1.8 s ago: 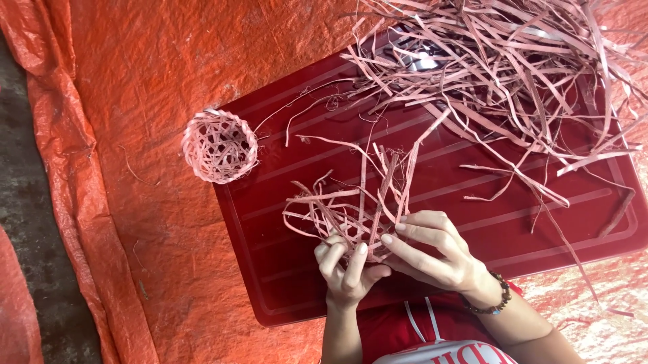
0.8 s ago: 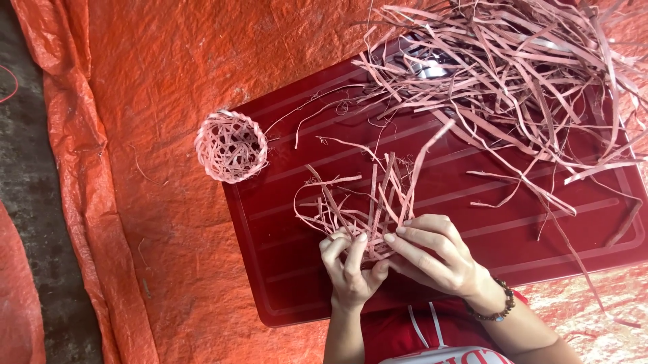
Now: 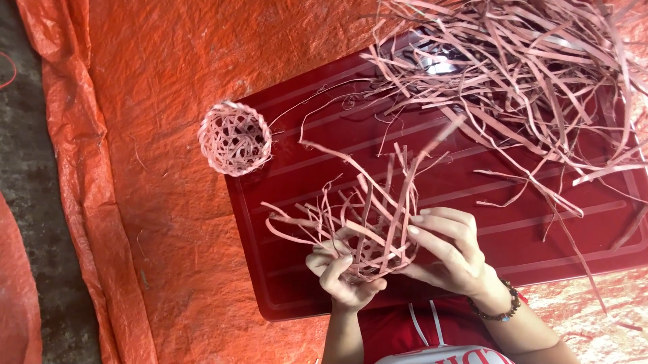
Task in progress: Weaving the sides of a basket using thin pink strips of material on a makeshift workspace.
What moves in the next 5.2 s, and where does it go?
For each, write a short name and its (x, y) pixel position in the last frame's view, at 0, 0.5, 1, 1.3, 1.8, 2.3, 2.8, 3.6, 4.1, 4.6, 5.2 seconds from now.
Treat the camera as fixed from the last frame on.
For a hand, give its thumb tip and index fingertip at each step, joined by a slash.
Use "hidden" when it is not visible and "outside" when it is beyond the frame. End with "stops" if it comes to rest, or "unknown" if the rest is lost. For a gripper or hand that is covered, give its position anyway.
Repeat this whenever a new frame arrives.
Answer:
partly woven pink basket with loose strip ends: (371, 238) (373, 220) (372, 216) (370, 216) (371, 217) (361, 234) (380, 220) (382, 223) (383, 225) (387, 220) (384, 232)
left hand: (381, 285)/(347, 260) (390, 260)/(349, 250) (386, 254)/(371, 237) (383, 255)/(368, 240) (383, 250)/(372, 242) (337, 267)/(330, 261) (386, 268)/(345, 248) (384, 267)/(368, 242) (385, 266)/(371, 244) (388, 252)/(365, 237) (370, 265)/(335, 244)
right hand: (394, 265)/(414, 230) (403, 243)/(406, 242) (404, 242)/(398, 236) (403, 241)/(395, 236) (405, 241)/(391, 238) (399, 262)/(420, 235) (409, 254)/(420, 239) (401, 259)/(402, 246) (397, 259)/(398, 244) (404, 256)/(411, 245) (410, 256)/(434, 240)

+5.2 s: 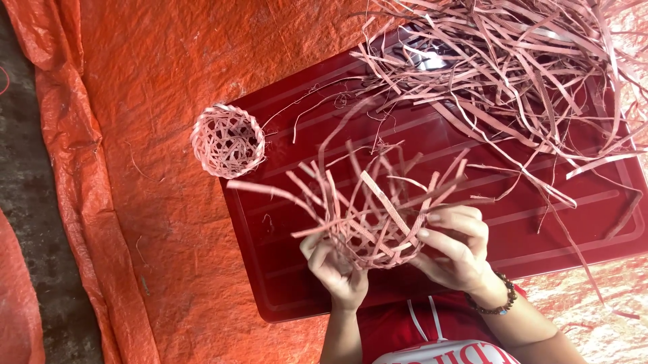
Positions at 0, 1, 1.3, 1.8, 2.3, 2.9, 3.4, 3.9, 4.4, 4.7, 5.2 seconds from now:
partly woven pink basket with loose strip ends: (377, 229) (368, 220) (365, 221) (365, 238) (374, 216) (370, 210) (369, 210) (364, 205) (370, 206) (373, 207) (370, 212)
left hand: (364, 262)/(329, 243) (375, 239)/(367, 242) (367, 235)/(368, 245) (352, 266)/(329, 258) (352, 243)/(336, 232) (382, 257)/(359, 241) (377, 249)/(359, 227) (376, 239)/(364, 222) (384, 243)/(355, 219) (374, 244)/(347, 235) (360, 248)/(349, 235)
right hand: (404, 251)/(426, 234) (394, 241)/(398, 239) (394, 242)/(394, 238) (395, 266)/(436, 240) (402, 241)/(420, 215) (393, 242)/(411, 221) (388, 241)/(404, 212) (385, 232)/(390, 215) (388, 237)/(387, 217) (388, 243)/(412, 207) (396, 238)/(405, 214)

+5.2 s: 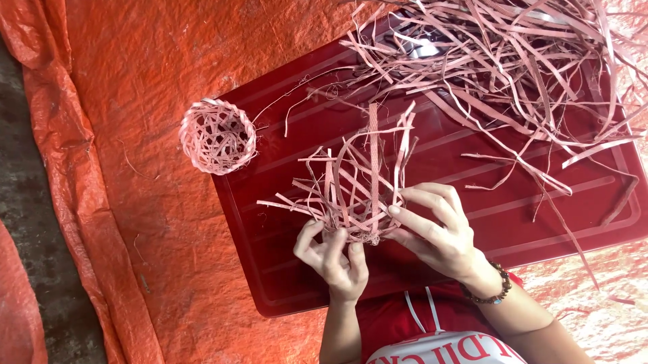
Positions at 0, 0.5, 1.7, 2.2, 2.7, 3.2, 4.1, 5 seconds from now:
partly woven pink basket with loose strip ends: (361, 206) (358, 205) (360, 211) (362, 210) (359, 213) (361, 216) (362, 211) (367, 222)
left hand: (352, 243)/(341, 231) (348, 229)/(353, 225) (330, 247)/(324, 232) (329, 238)/(327, 228) (338, 245)/(328, 233) (341, 242)/(349, 239) (359, 231)/(363, 232) (341, 248)/(329, 248)
right hand: (388, 232)/(396, 208) (382, 228)/(383, 213) (391, 236)/(394, 215) (397, 234)/(396, 216) (395, 237)/(393, 219) (389, 232)/(387, 227) (385, 227)/(380, 223) (397, 253)/(420, 222)

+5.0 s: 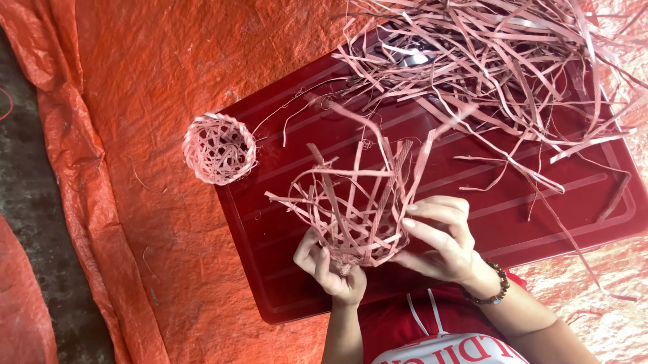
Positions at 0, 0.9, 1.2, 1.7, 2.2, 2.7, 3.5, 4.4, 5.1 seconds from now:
partly woven pink basket with loose strip ends: (359, 224) (359, 219) (353, 219) (354, 215) (357, 212) (357, 207) (358, 210) (361, 217) (362, 222)
left hand: (337, 251)/(323, 250) (374, 263)/(336, 245) (372, 256)/(353, 243) (366, 247)/(356, 241) (371, 246)/(358, 236) (371, 240)/(354, 223) (361, 235)/(364, 222) (365, 256)/(339, 238) (368, 257)/(351, 240)
right hand: (389, 253)/(408, 221) (387, 253)/(395, 231) (383, 243)/(384, 230) (383, 240)/(383, 232) (383, 240)/(380, 227) (378, 234)/(364, 223) (378, 232)/(373, 219) (383, 250)/(391, 222) (382, 250)/(381, 235)

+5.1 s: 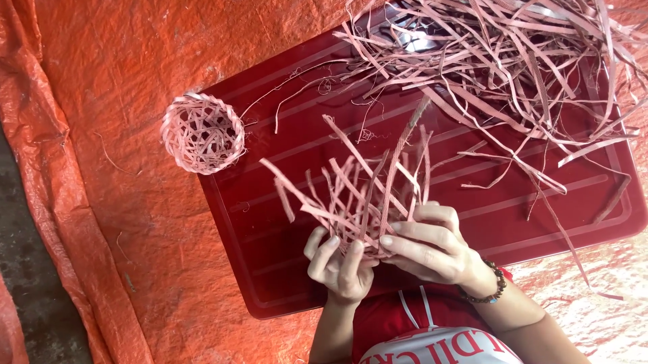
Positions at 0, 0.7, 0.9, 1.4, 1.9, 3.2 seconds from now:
partly woven pink basket with loose strip ends: (367, 222) (385, 229) (375, 233) (361, 222) stops
left hand: (372, 260)/(354, 242) (377, 266)/(350, 249) (364, 265)/(338, 253) (368, 256)/(350, 239) (347, 262)/(323, 242) (374, 261)/(344, 246)
right hand: (386, 253)/(388, 239) (396, 261)/(421, 281) (395, 270)/(427, 238) (390, 252)/(396, 228) (390, 262)/(416, 222) (387, 256)/(388, 228)

